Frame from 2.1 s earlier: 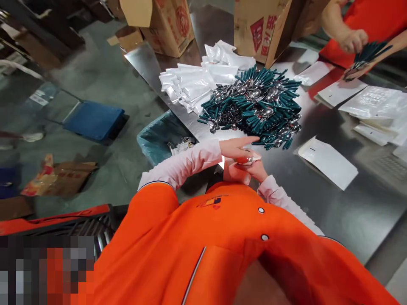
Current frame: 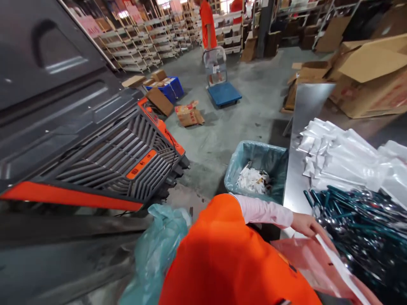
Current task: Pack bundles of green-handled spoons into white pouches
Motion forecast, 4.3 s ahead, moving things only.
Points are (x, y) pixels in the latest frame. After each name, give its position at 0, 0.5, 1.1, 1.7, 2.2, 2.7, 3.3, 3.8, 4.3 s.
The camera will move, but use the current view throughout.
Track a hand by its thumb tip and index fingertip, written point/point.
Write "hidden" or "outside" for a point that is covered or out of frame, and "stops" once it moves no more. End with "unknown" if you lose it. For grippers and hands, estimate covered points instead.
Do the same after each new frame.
white pouch: (318, 267) (330, 243) (342, 219) (348, 145) (348, 150) stops

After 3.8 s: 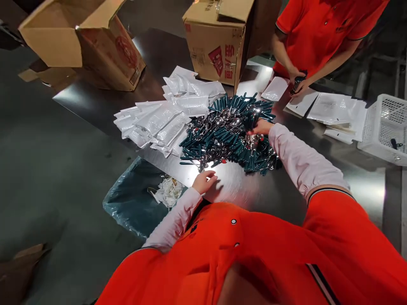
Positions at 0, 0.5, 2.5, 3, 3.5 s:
bundle of green-handled spoons: (252, 137) (252, 138) (258, 182) (248, 179) hidden
left hand: (217, 177)/(217, 174) (248, 146)/(242, 128) (247, 191)/(249, 183) (246, 191)/(247, 184) unknown
right hand: (246, 135)/(244, 131) (250, 135)/(248, 129) (256, 181)/(269, 166) (289, 161)/(286, 157) (294, 172)/(292, 170)

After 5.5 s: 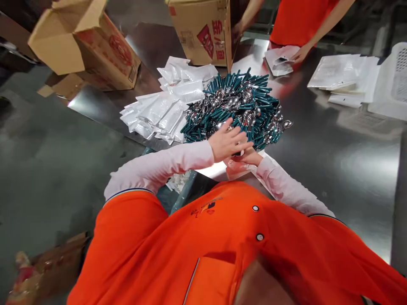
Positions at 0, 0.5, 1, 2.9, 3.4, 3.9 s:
white pouch: hidden (255, 163) (256, 165) (248, 162) (238, 158) (229, 160)
bundle of green-handled spoons: (237, 146) (259, 142) (259, 145) hidden hidden hidden
white adhesive backing strip: hidden hidden hidden (240, 146) (217, 134) hidden
left hand: (239, 147)/(249, 141) (215, 147)/(218, 147) (232, 149)/(231, 149) (244, 149)/(245, 146) (208, 124)/(210, 130) (201, 163)/(201, 158)

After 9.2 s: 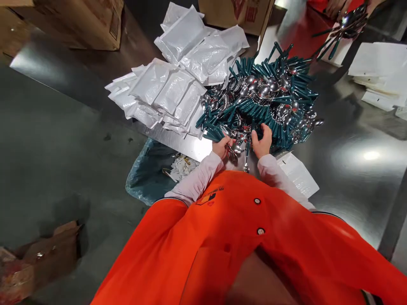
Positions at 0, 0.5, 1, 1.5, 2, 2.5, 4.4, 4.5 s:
bundle of green-handled spoons: (240, 146) (243, 138) (247, 157) (256, 153) (254, 150) (250, 149) (248, 156) (248, 157)
left hand: (232, 133)/(225, 140) (250, 141)/(245, 135) (257, 153)/(252, 160) (247, 161)/(247, 154) (247, 157)/(246, 160) (257, 163)/(252, 160) (238, 160)/(243, 158) (239, 160)/(244, 159)
right hand: (253, 131)/(257, 127) (246, 140)/(245, 140) (250, 138)/(255, 136) (261, 133)/(265, 131) (258, 130)/(262, 130) (253, 137)/(254, 129) (255, 141)/(257, 131) (255, 141)/(257, 131)

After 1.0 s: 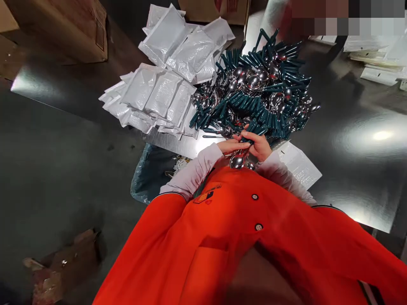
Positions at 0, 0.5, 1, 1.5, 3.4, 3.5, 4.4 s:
bundle of green-handled spoons: (241, 151) (250, 146) (248, 143) (243, 142) (243, 150) (243, 151) (219, 139)
left hand: (250, 146)/(246, 153) (241, 155)/(242, 148) (241, 151)/(241, 154) (251, 156)/(247, 153) (234, 155)/(239, 153) (235, 155)/(240, 153) (227, 131)/(227, 137)
right hand: (241, 131)/(246, 129) (252, 125)/(257, 123) (249, 123)/(253, 122) (243, 130)/(244, 122) (248, 134)/(249, 123) (247, 134)/(249, 124) (248, 164)/(253, 164)

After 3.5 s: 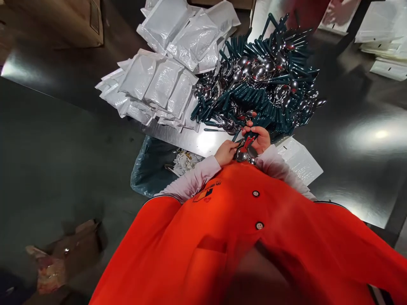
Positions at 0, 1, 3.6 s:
bundle of green-handled spoons: (245, 145) (221, 133) (225, 137)
left hand: (236, 150)/(242, 148) (230, 124)/(229, 131) (236, 133)/(229, 138)
right hand: (251, 128)/(252, 117) (249, 159)/(254, 159) (254, 144)/(258, 146)

